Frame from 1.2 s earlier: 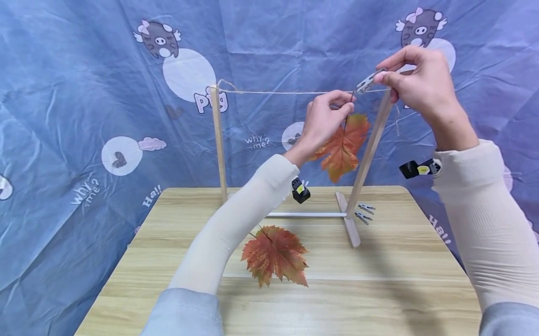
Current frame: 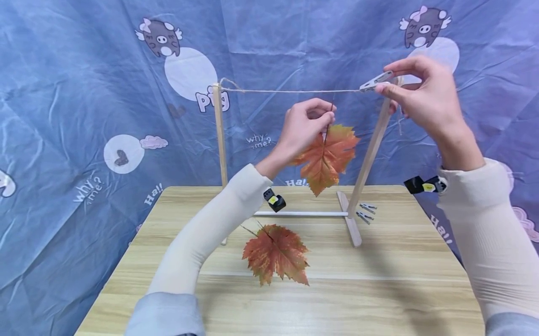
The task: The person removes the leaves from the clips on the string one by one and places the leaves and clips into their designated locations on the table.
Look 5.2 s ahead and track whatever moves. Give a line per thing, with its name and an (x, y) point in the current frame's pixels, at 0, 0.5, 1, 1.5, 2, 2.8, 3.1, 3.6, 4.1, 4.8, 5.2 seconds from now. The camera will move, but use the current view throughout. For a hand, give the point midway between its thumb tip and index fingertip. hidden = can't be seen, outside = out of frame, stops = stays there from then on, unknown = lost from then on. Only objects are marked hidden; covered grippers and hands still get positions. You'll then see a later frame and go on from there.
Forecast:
orange-yellow maple leaf: (326, 157) (312, 161) (296, 168) (286, 177) (281, 189) (278, 214) (278, 219) (278, 230) (279, 239) (282, 248) (284, 252)
pale blue clothespin: (376, 82) (374, 95) (368, 113) (369, 131) (367, 143) (377, 161) (380, 167) (382, 176) (387, 183) (384, 198) (382, 202)
left hand: (341, 111) (324, 115) (304, 124) (290, 136) (281, 149) (277, 175) (277, 181) (276, 192) (276, 201) (278, 214) (279, 221)
right hand: (387, 77) (386, 89) (380, 109) (379, 128) (378, 140) (386, 159) (388, 168) (390, 176) (393, 185) (391, 201) (389, 207)

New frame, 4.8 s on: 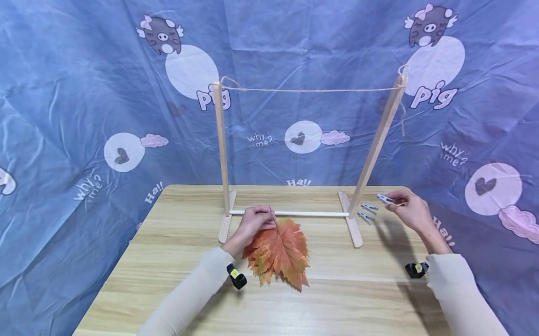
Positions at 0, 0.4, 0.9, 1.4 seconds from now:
pale blue clothespin: (387, 200) (384, 204) (382, 214) (382, 219)
left hand: (278, 215) (279, 222) (279, 228) (277, 231)
right hand: (394, 203) (391, 209) (390, 218) (393, 223)

